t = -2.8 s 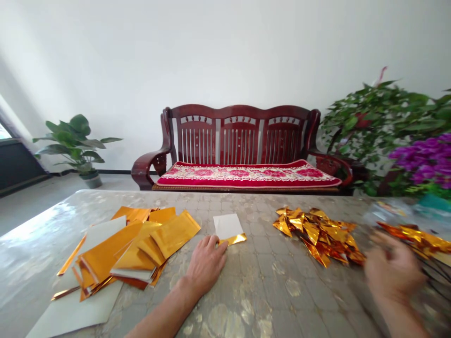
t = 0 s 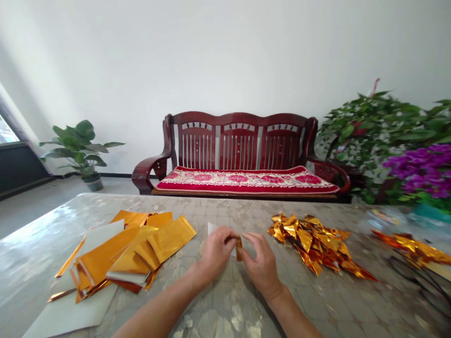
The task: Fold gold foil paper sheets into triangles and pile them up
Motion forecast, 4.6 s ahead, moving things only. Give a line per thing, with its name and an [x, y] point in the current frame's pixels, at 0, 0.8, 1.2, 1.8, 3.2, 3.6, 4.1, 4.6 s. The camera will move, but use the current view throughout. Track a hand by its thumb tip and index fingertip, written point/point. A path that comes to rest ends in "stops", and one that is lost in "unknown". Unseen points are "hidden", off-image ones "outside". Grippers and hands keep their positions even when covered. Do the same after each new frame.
left hand: [235, 238]/[239, 241] [224, 260]/[223, 265] [220, 254]/[218, 263] [218, 255]/[214, 263] [220, 255]/[212, 257] [228, 264]/[232, 265] [219, 271]/[224, 268] [219, 271]/[222, 268]
right hand: [244, 246]/[242, 236] [236, 258]/[234, 261] [239, 255]/[236, 258] [241, 253]/[240, 258] [241, 254]/[240, 253] [238, 254]/[236, 256] [244, 260]/[238, 264] [242, 253]/[242, 254]

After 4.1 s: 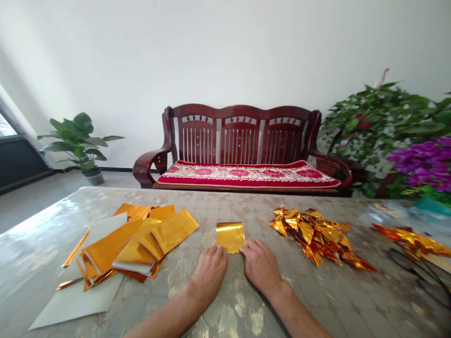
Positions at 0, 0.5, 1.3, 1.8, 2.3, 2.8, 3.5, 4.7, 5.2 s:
small gold foil sheet with white back: [230, 237] [229, 236] [239, 240] [231, 238] [236, 239] stops
left hand: [222, 262]/[226, 259] [221, 261]/[225, 258] [232, 256]/[240, 242] [223, 247]/[227, 249] [231, 252]/[229, 259] [226, 246]/[225, 253] [222, 243]/[221, 250] [230, 262]/[235, 259] [226, 254]/[230, 249]
right hand: [246, 252]/[240, 255] [244, 245]/[244, 245] [247, 242]/[242, 229] [243, 243]/[240, 245] [239, 251]/[240, 256] [244, 250]/[240, 251] [247, 245]/[244, 248] [244, 249]/[241, 256] [244, 259]/[242, 267]

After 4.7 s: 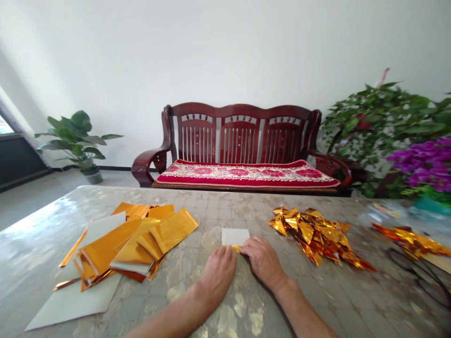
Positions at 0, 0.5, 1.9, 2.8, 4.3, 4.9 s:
small gold foil sheet with white back: [235, 239] [237, 241] [236, 254] [232, 253] [231, 246] [232, 240]
left hand: [230, 261]/[235, 259] [226, 253]/[230, 249] [228, 254]/[229, 252] [225, 239]/[224, 245] [218, 259]/[228, 251] [227, 244]/[224, 252]
right hand: [244, 249]/[240, 256] [244, 259]/[241, 267] [245, 247]/[237, 245] [242, 238]/[239, 238] [241, 253]/[240, 252] [244, 241]/[244, 247]

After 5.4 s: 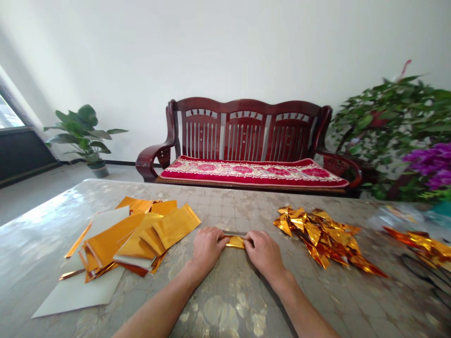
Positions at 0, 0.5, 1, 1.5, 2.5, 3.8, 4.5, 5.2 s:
thin stack of gold foil sheets with white backs: [176, 225] [176, 225] [176, 225] [176, 225] [176, 225] [176, 225] [174, 226] [148, 213]
left hand: [227, 238]/[224, 242] [225, 236]/[221, 241] [224, 236]/[221, 240] [222, 236]/[220, 233] [240, 257]/[236, 238] [239, 276]/[237, 247] [175, 226]/[165, 218] [141, 205]/[147, 197]
right hand: [249, 240]/[248, 244] [249, 239]/[247, 243] [248, 238]/[247, 242] [248, 238]/[246, 241] [248, 236]/[247, 238] [261, 249]/[251, 245] [246, 249]/[235, 246] [245, 249]/[235, 246]

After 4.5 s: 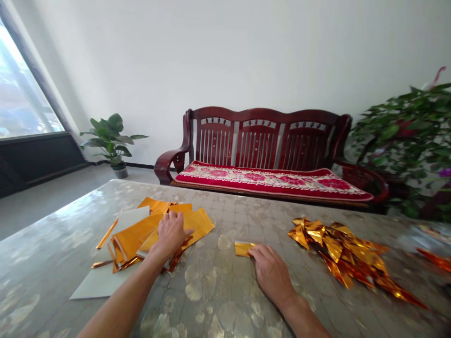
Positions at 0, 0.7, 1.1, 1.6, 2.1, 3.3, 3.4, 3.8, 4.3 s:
thin stack of gold foil sheets with white backs: [190, 228] [170, 214] [171, 228] [170, 232] stops
left hand: [191, 228]/[182, 220] [164, 205]/[169, 199] [188, 239]/[183, 236] [247, 261]/[252, 260] [247, 258]/[248, 257] [245, 260]/[249, 258] [246, 261]/[249, 259] [244, 255]/[246, 242] [242, 258]/[247, 257]
right hand: [260, 258]/[249, 254] [260, 257]/[249, 254] [259, 257]/[249, 254] [263, 258]/[251, 258] [266, 248]/[261, 245] [267, 252]/[262, 244] [266, 250]/[262, 242] [265, 249]/[260, 246] [270, 262]/[262, 260]

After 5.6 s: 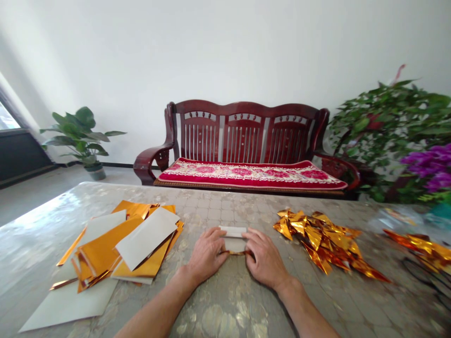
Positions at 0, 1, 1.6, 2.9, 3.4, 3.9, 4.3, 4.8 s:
left hand: [225, 254]/[224, 254] [223, 243]/[221, 246] [221, 242]/[220, 245] [221, 241]/[227, 236] [233, 254]/[242, 248] [235, 271]/[238, 248] [236, 276]/[236, 249] [239, 268]/[239, 257]
right hand: [252, 254]/[245, 254] [244, 240]/[244, 246] [244, 240]/[246, 246] [243, 239]/[246, 242] [245, 239]/[246, 237] [245, 240]/[247, 237] [244, 240]/[248, 233] [241, 240]/[239, 243]

